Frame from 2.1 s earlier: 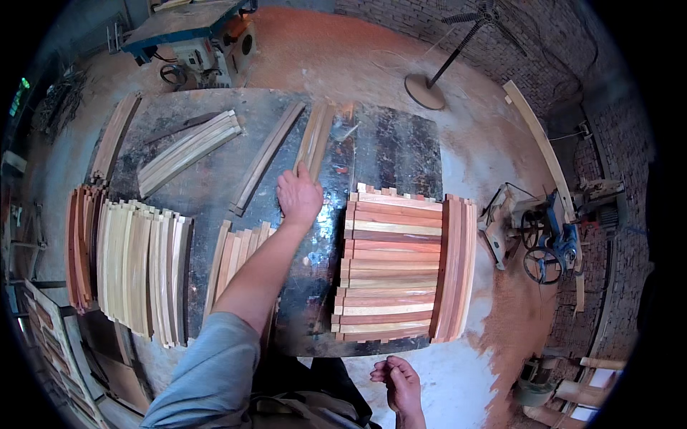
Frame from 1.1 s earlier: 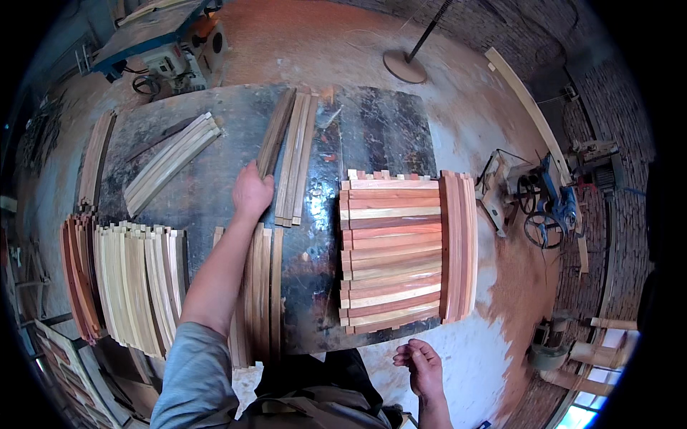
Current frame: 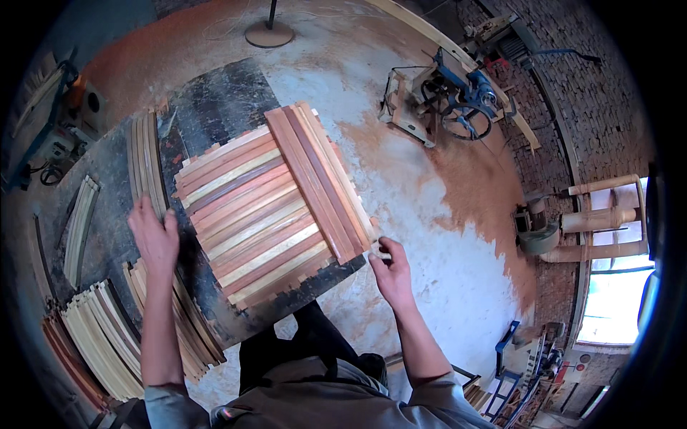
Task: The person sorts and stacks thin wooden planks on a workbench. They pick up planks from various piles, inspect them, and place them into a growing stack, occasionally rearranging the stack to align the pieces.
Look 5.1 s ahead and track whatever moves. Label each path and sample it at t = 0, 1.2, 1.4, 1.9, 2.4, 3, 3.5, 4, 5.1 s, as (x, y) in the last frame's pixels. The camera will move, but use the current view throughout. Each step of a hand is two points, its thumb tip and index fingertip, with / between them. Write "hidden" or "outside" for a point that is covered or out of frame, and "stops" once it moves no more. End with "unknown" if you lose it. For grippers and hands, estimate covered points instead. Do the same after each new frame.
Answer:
bundle of reddish-brown planks: (316, 182) (307, 189) (307, 192) (323, 208) (288, 224) (283, 230) (290, 227) (291, 228) (302, 225)
light tan plank: (340, 172) (340, 172) (340, 172) (340, 172) (340, 172) (340, 172) (340, 172) (344, 174) (327, 218)
left hand: (172, 212)/(150, 194) (307, 256)/(319, 260) (312, 263)/(320, 262) (314, 261)/(316, 258) (307, 287)/(294, 268) (302, 291)/(284, 271) (308, 292)/(291, 270) (312, 293)/(288, 272) (318, 296)/(291, 271)
right hand: (371, 256)/(380, 240) (357, 243)/(366, 222) (362, 255)/(371, 233) (387, 263)/(371, 275) (324, 301)/(316, 283) (349, 245)/(345, 259) (328, 302)/(324, 306) (362, 235)/(361, 223) (343, 284)/(336, 276)

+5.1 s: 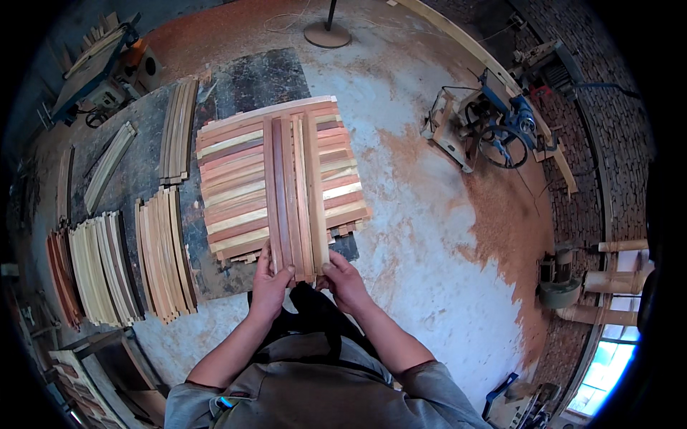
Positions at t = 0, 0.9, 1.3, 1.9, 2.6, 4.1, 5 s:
light tan plank: (317, 194) (312, 196) (311, 197) (305, 197) (309, 199) (317, 204) (332, 202)
left hand: (292, 270)/(274, 240) (293, 268)/(274, 241) (299, 267)/(276, 242) (299, 275)/(269, 246) (289, 264)/(268, 236) (305, 269)/(277, 237) (310, 242)/(278, 204)
right hand: (321, 266)/(318, 258) (319, 275)/(320, 256) (318, 247)/(310, 240) (313, 246)/(303, 244) (304, 247)/(296, 244) (315, 248)/(309, 243) (333, 250)/(331, 253)

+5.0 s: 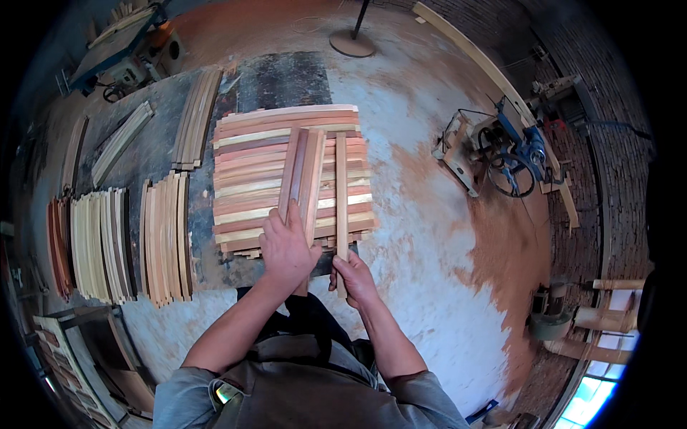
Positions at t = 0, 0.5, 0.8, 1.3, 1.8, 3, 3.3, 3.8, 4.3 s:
bundle of reddish-brown planks: (301, 193) (262, 220) (175, 230) (89, 273) (72, 284) (46, 283) (62, 272) (74, 312) (49, 279)
light tan plank: (342, 209) (347, 213) (313, 209) (191, 253) (200, 243) (184, 238) stops
left hand: (315, 245)/(289, 204) (246, 260)/(265, 234) (164, 289)/(187, 247) (93, 308)/(99, 280) (76, 314)/(81, 286) (54, 298)/(44, 290) (70, 293)/(57, 280) (84, 331)/(73, 318) (54, 291)/(45, 284)
right hand: (336, 256)/(334, 258) (347, 252)/(341, 257) (301, 275)/(302, 264) (206, 281)/(207, 280) (211, 267)/(215, 268) (231, 270)/(236, 263) (236, 270)/(240, 266) (219, 261)/(224, 256) (178, 272)/(185, 268)

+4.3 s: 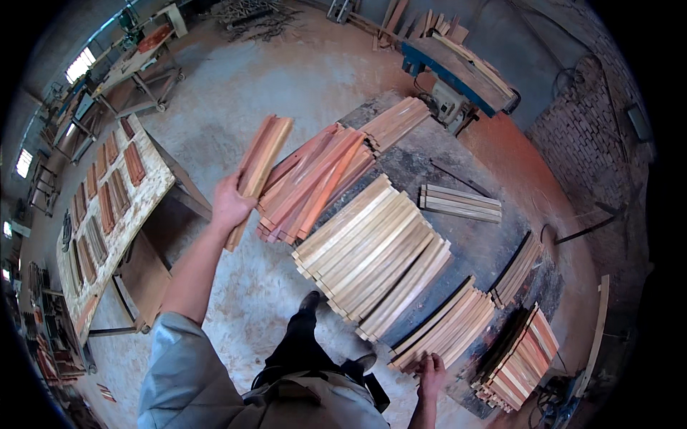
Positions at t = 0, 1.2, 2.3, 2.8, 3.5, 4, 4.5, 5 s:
bundle of reddish-brown planks: (255, 177) (270, 154) (263, 174) (284, 175) (321, 167) (319, 171) (316, 170) (308, 174)
orange-red plank: (331, 184) (313, 174) (324, 176) (356, 192) (339, 206) (327, 185) (328, 180) (315, 185)
left hand: (251, 198)/(239, 169) (256, 174)/(252, 145) (251, 192)/(248, 168) (262, 197)/(259, 167) (303, 188)/(308, 160) (305, 192)/(300, 159) (306, 193)/(304, 185) (297, 152)/(295, 149)
right hand: (429, 356)/(428, 354) (305, 171)/(338, 169) (322, 168)/(335, 174) (360, 179)/(370, 185) (340, 200)/(350, 207) (317, 191)/(323, 191) (318, 193)/(315, 198) (308, 191)/(309, 189)

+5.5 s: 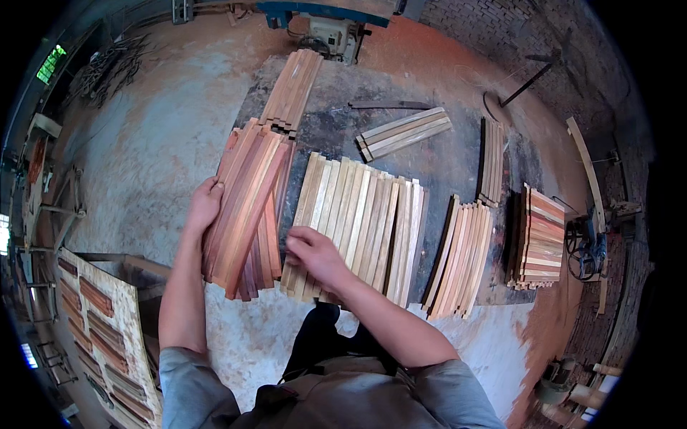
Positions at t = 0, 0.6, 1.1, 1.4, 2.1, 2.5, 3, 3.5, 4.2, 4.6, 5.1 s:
bundle of reddish-brown planks: (242, 204) (260, 209) stops
salmon plank with a knot: hidden hidden (529, 276) (531, 275) (540, 282) (531, 298) (536, 293) (540, 285) (535, 288) (535, 292) (537, 284)
salmon plank with a small hole: hidden hidden (517, 256) (517, 256) (517, 256) (518, 255) (525, 256) (529, 265) (532, 276) (524, 287) (520, 280)
left hand: (220, 183)/(218, 179) (286, 202)/(276, 184) (499, 282)/(493, 272) (512, 261)/(506, 260) (528, 298)/(532, 290) (516, 253)/(504, 245) (527, 244)/(525, 251) (533, 265)/(530, 269) (538, 296)/(545, 288) (532, 313)/(537, 299) (529, 314)/(534, 299)
right hand: (288, 239)/(286, 235) (462, 306)/(455, 309) (507, 312)/(502, 309) (516, 309)/(512, 305) (548, 280)/(542, 275) (543, 293)/(540, 291) (551, 291)/(545, 286) (551, 281)/(547, 280) (549, 280)/(544, 276) (552, 282)/(547, 276) (551, 277)/(542, 274)

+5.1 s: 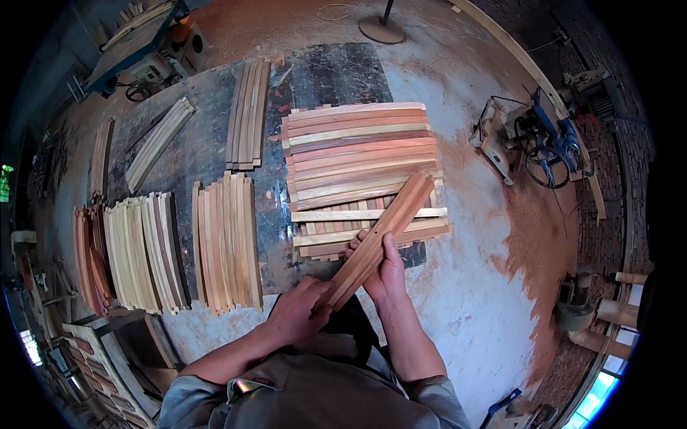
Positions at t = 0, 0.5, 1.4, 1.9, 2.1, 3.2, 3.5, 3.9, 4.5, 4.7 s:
bright orange-pink plank: (361, 148) (360, 149) (352, 141) (377, 220) (374, 225) (372, 223) (370, 222) (375, 226) stops
dark purple-brown plank: (359, 140) (359, 140) (359, 140) (359, 140) (359, 140) (364, 141) (369, 195) (367, 217) stops
left hand: (327, 309)/(333, 285) (290, 167)/(291, 170) (271, 141)/(276, 139) (320, 266)/(323, 251) (297, 181)/(289, 175) (300, 145)/(298, 151) (302, 231)/(304, 223) (316, 249)/(316, 231) (289, 127)/(287, 131) (282, 125)/(277, 129)
right hand: (391, 232)/(369, 232) (385, 244)/(369, 247) (397, 226)/(387, 218) (408, 221)/(371, 207) (416, 225)/(382, 208) (405, 224)/(375, 207) (404, 222)/(371, 205) (416, 227)/(377, 203) (412, 230)/(369, 211) (411, 231)/(369, 212)

